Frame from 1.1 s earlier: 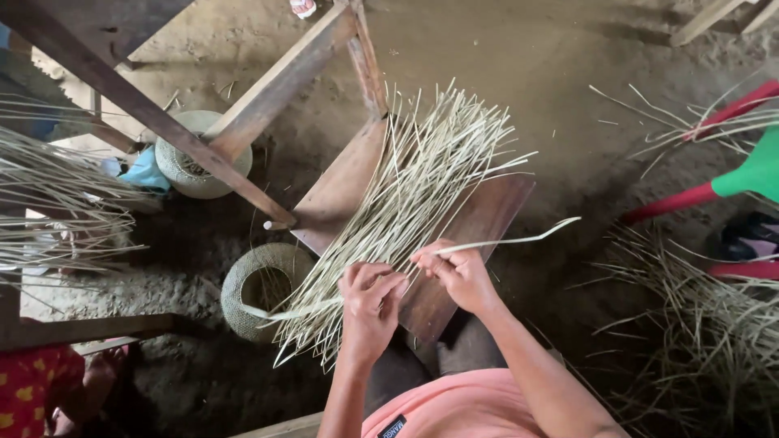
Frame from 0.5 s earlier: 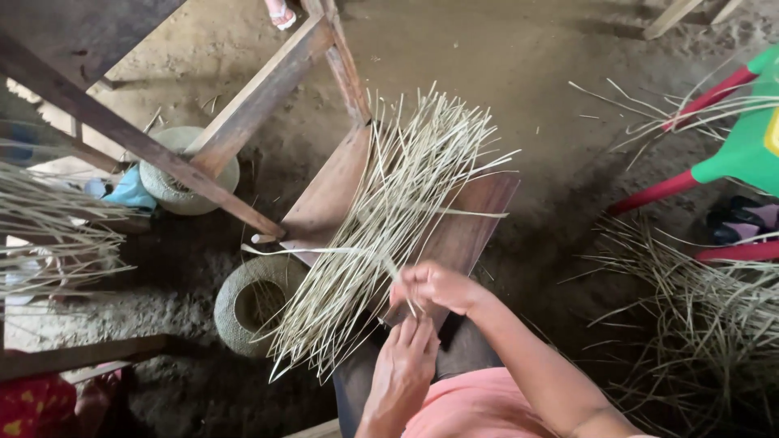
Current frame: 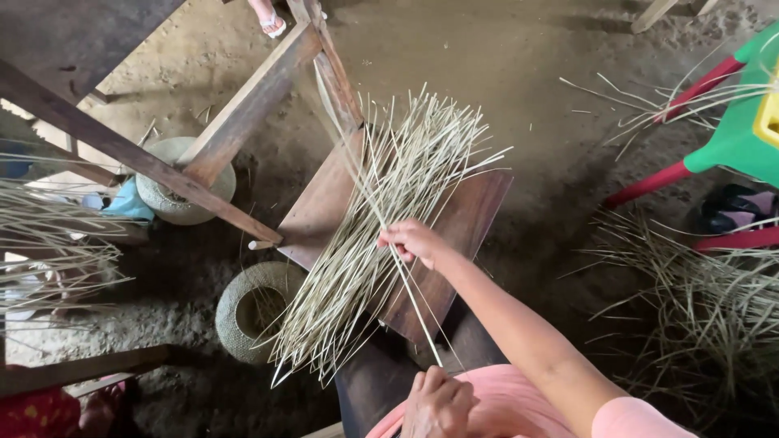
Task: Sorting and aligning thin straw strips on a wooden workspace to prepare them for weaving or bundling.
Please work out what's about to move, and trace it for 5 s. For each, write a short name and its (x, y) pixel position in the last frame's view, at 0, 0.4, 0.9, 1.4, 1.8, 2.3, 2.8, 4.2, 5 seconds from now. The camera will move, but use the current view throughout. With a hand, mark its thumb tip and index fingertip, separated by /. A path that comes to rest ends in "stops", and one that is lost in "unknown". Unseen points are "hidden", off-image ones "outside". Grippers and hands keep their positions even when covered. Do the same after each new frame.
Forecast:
thin pale straw strip: (389, 241) (376, 261) (380, 266) (407, 229) (409, 165) hidden hidden hidden hidden
left hand: (487, 398)/(459, 401) (480, 399)/(481, 412) (477, 415)/(470, 413) (395, 434)/(393, 436) (304, 376)/(307, 371) (262, 346)/(255, 328) (77, 262)/(79, 249) (82, 254)/(73, 256) (109, 273)/(109, 274)
right hand: (382, 239)/(379, 249) (375, 268)/(373, 281) (375, 263)/(372, 276) (407, 197)/(395, 198) (411, 166)/(406, 179) (397, 217)/(398, 213) (403, 199)/(400, 197) (397, 200)/(396, 195) (402, 205)/(399, 200)

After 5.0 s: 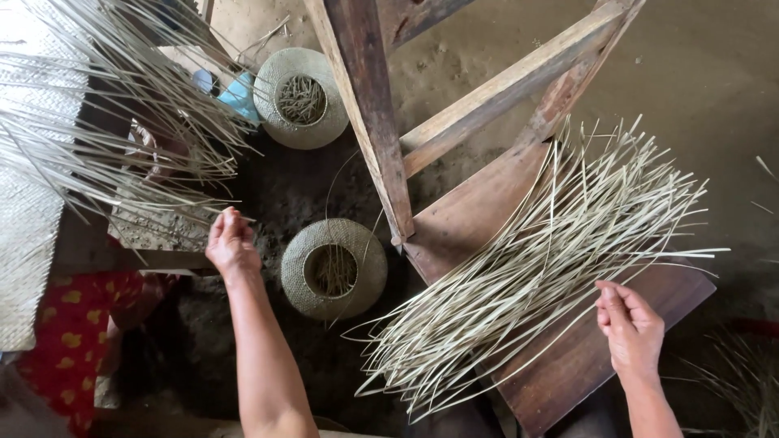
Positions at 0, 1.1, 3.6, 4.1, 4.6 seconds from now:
thin pale straw strip: (134, 185) (275, 294) (588, 372) (568, 376) (655, 369)
left hand: (233, 211)/(232, 211) (453, 375)/(443, 371) unknown
right hand: (603, 295)/(598, 285) (640, 326)/(638, 325) (632, 338)/(618, 338) (611, 342)/(598, 341) (758, 294)/(741, 298)

